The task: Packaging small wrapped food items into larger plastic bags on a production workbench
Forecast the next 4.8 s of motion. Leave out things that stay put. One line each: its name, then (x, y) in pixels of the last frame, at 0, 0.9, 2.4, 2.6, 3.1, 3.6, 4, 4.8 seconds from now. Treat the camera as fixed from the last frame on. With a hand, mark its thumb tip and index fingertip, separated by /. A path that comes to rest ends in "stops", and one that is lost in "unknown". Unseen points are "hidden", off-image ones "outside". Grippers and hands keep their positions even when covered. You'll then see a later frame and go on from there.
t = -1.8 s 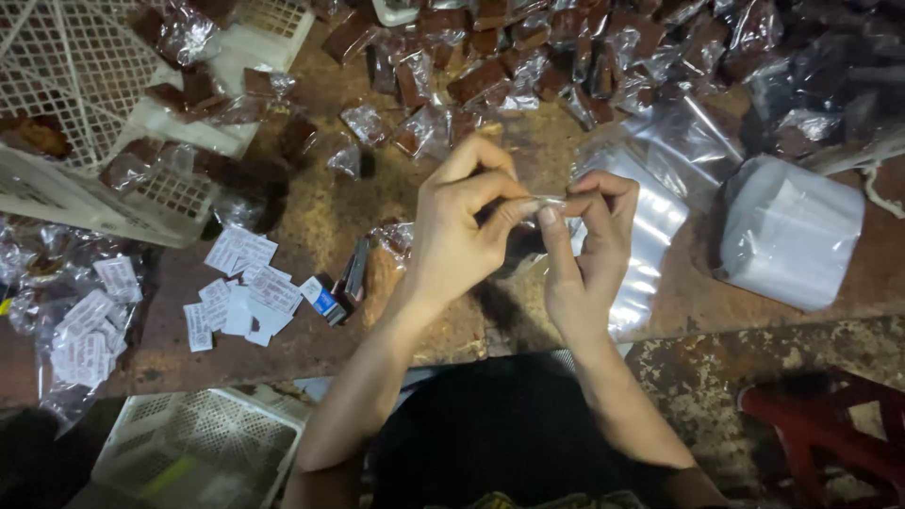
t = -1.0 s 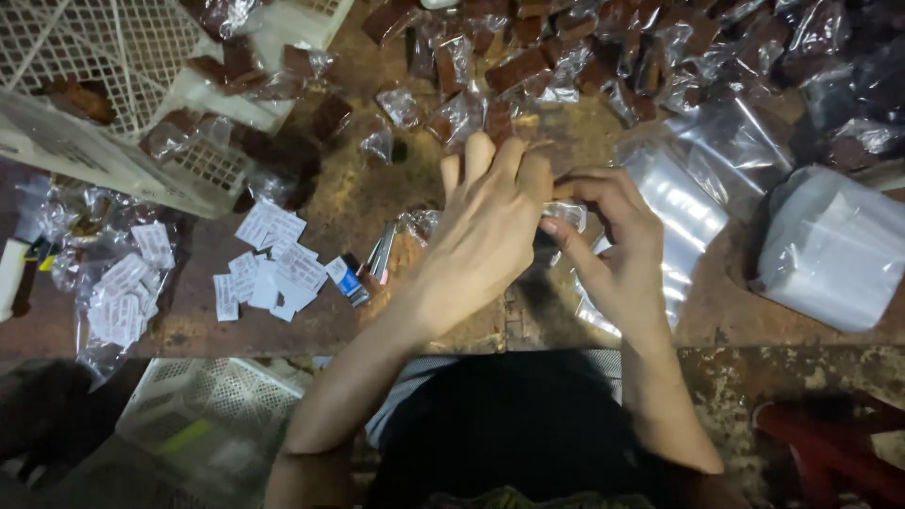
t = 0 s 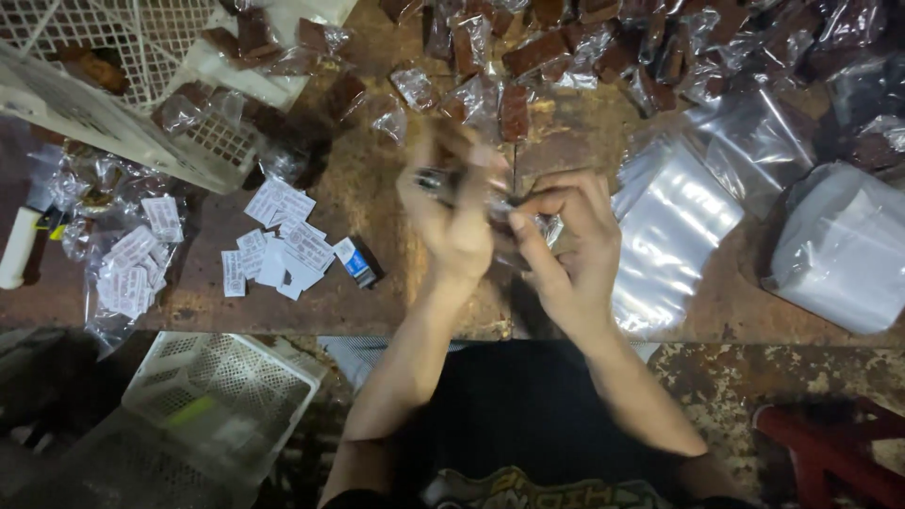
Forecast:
small metal stapler: (441, 184) (444, 200) (389, 225) stops
clear plastic bag: hidden hidden (571, 213) (569, 215) (569, 213) (579, 191) (586, 176) (555, 141)
wrapped brown food piece: (389, 120) (389, 120) (389, 120) (389, 120) (389, 120) (389, 120) (389, 120) (466, 196)
left hand: (495, 149)/(488, 161) (484, 148)/(487, 194) (552, 225)/(543, 220) (545, 217)/(545, 222) (543, 252)/(533, 246) (351, 113)/(353, 104) (363, 91)/(360, 76) (370, 150)/(353, 119)
right hand: (514, 216)/(523, 213) (483, 241)/(517, 214) (548, 235)/(534, 217) (544, 255)/(564, 233) (534, 264)/(567, 267) unknown

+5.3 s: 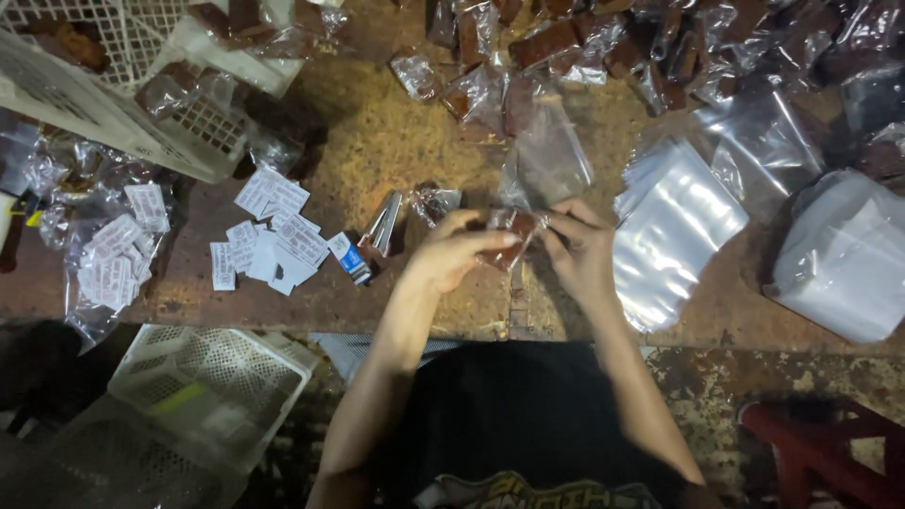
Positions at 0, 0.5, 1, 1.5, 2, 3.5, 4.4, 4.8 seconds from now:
clear plastic bag: (547, 158) (548, 158) (526, 158) (527, 175) (597, 198) (593, 183) (597, 181) (577, 178)
wrapped brown food piece: (509, 238) (515, 213) (533, 200) hidden hidden hidden hidden hidden
left hand: (522, 237)/(501, 213) (513, 199)/(499, 209) (526, 222)/(512, 241) (542, 210)/(565, 194) (586, 202)/(599, 171) (328, 22)/(343, 11) (573, 254)/(555, 221) (542, 210)/(535, 219)
right hand: (536, 224)/(533, 222) (530, 245)/(533, 239) (537, 238)/(537, 237) (554, 259)/(562, 264) (580, 268)/(584, 278) (576, 253)/(586, 275) (565, 227)/(569, 229) (545, 243)/(543, 240)

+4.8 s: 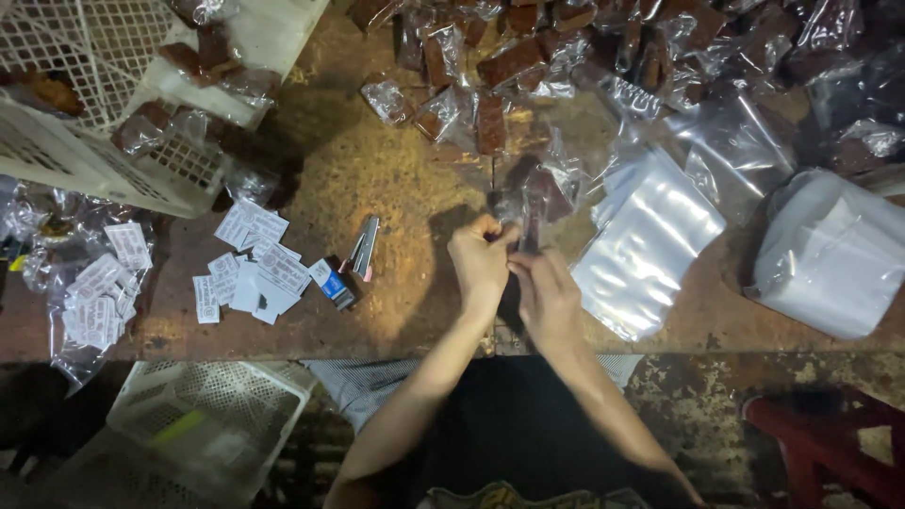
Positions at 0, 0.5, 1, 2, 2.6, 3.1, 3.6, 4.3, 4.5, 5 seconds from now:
clear plastic bag: (542, 195) (549, 196) (536, 198) (525, 197) (525, 200) (518, 202) (535, 202) (540, 203) (536, 202) (526, 217)
left hand: (514, 227)/(506, 236) (522, 235)/(518, 231) (550, 247)/(541, 237) (508, 220)/(485, 214) (522, 229)/(492, 225) (515, 225)/(490, 205) (516, 218)/(511, 213) (526, 265)/(527, 243) (521, 268)/(532, 235) (221, 21)/(158, 7)
right hand: (513, 262)/(510, 260) (506, 272)/(509, 265) (557, 194)/(565, 166) (548, 204)/(552, 170) (546, 198)/(542, 178) (535, 237)/(529, 191) (554, 196)/(552, 165) (531, 215)/(532, 173) (532, 217)/(529, 170) (526, 217)/(522, 173)

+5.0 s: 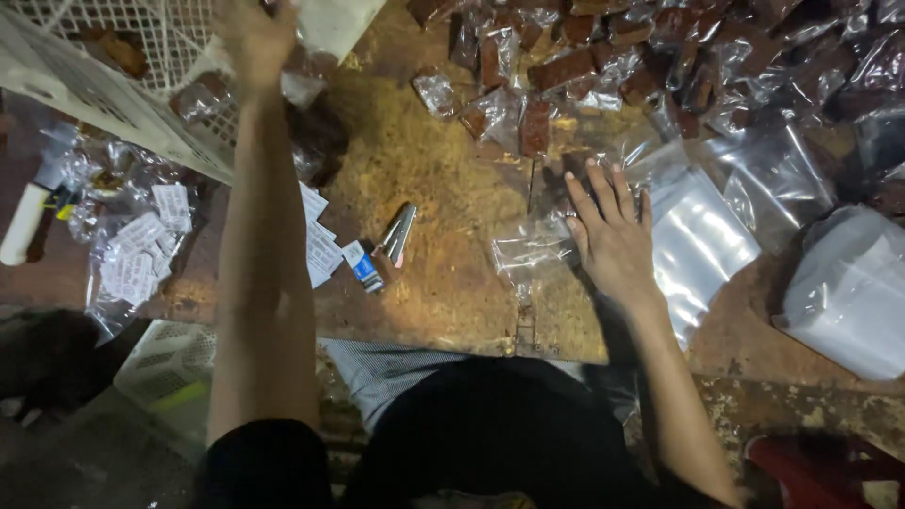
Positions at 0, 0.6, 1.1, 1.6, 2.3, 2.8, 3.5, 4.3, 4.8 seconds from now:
clear plastic bag: (568, 219) (566, 211) (572, 212) (577, 209) (587, 205) (574, 201) (578, 206) (563, 205) (565, 207)
wrapped brown food piece: hidden (383, 110) (383, 110) (383, 110) (383, 110) (383, 110) (383, 110) (383, 110) (406, 97)
wrapped brown food piece: (311, 68) (334, 26) (399, 122) (458, 210) (512, 268) (509, 243) hidden hidden hidden
left hand: outside (302, 5)/outside (356, 37)/(366, 21) (460, 244)/(442, 216) (518, 246)/(498, 255) (518, 250)/(508, 273) (551, 260)/(540, 239) (349, 116)/(364, 129) (415, 117)/(394, 89)
right hand: (569, 219)/(570, 175) (569, 216)/(570, 174) (571, 215)/(572, 168) (524, 271)/(532, 267) (541, 278)/(542, 281) (532, 274)/(533, 275) (583, 219)/(593, 190) (553, 203)/(560, 154) (554, 203)/(564, 156)

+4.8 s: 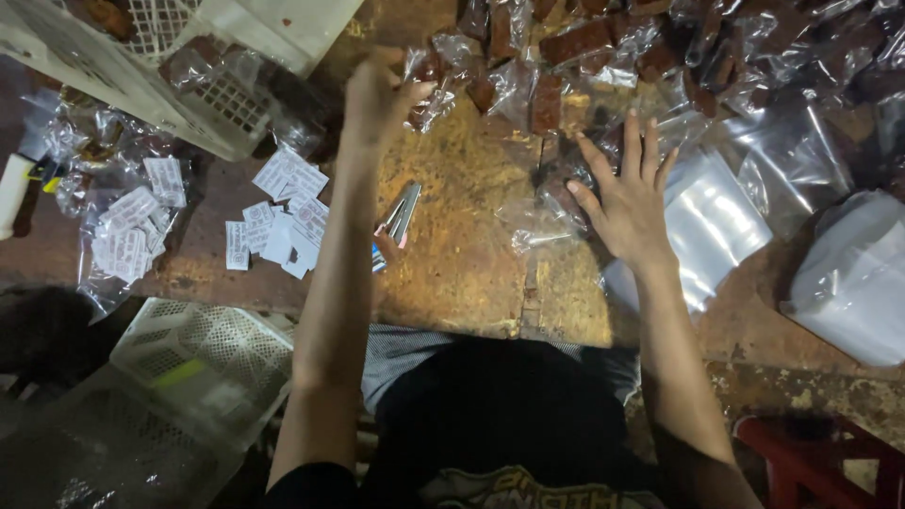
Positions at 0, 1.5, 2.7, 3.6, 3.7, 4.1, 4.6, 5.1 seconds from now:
clear plastic bag: (583, 187) (595, 178) (586, 173) (600, 170) (597, 169) (594, 175) (608, 168) (603, 169)
wrapped brown food piece: (501, 89) (501, 89) (501, 89) (501, 89) (501, 89) (530, 99) (470, 169) (499, 247)
wrapped brown food piece: (431, 106) (537, 224) hidden hidden hidden hidden hidden hidden
left hand: (427, 89)/(406, 59) (524, 226)/(517, 240) (529, 222)/(532, 207) (465, 73)/(461, 55) (458, 71)/(464, 52) (528, 120)/(507, 91) (455, 185)/(451, 159) (511, 267)/(502, 242)
right hand: (572, 182)/(583, 133) (538, 265)/(537, 264) (555, 186)/(576, 144) (563, 181)/(581, 130) (564, 180)/(581, 130) (567, 185)/(584, 131) (516, 253)/(539, 241) (529, 244)/(528, 243)

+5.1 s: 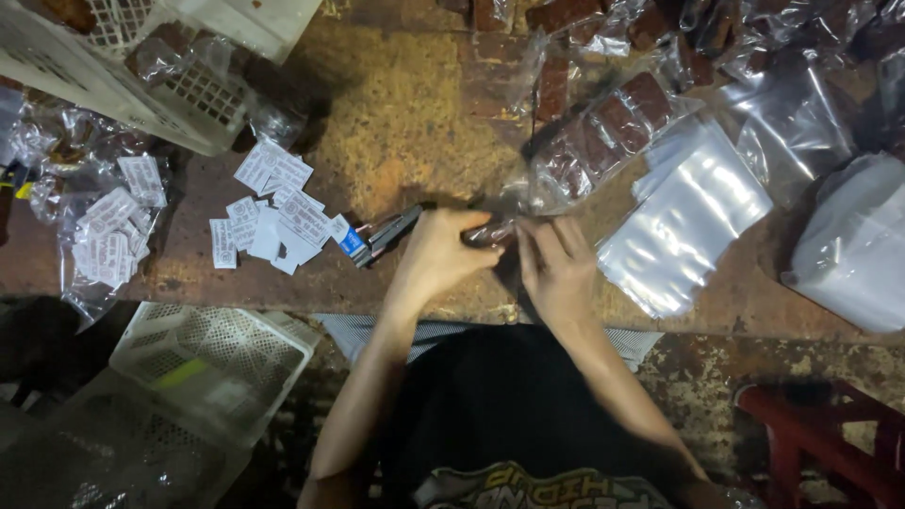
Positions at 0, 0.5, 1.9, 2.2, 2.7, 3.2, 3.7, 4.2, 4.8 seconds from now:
wrapped brown food piece: (491, 232) (524, 211) hidden hidden hidden hidden hidden hidden hidden
left hand: (503, 252)/(493, 227) (524, 223)/(525, 216) (527, 200)/(537, 188) (551, 208)/(532, 195) (544, 209)/(537, 195) (516, 200)/(531, 185) (507, 191)/(518, 179) (508, 194)/(512, 179) (525, 184)/(511, 183)
right hand: (520, 228)/(519, 227) (536, 223)/(531, 221) (578, 159)/(574, 111) (576, 168)/(576, 115) (557, 140)/(553, 91) (594, 202)/(569, 123) (581, 196)/(578, 132) (571, 146)/(559, 119) (555, 211)/(556, 130)

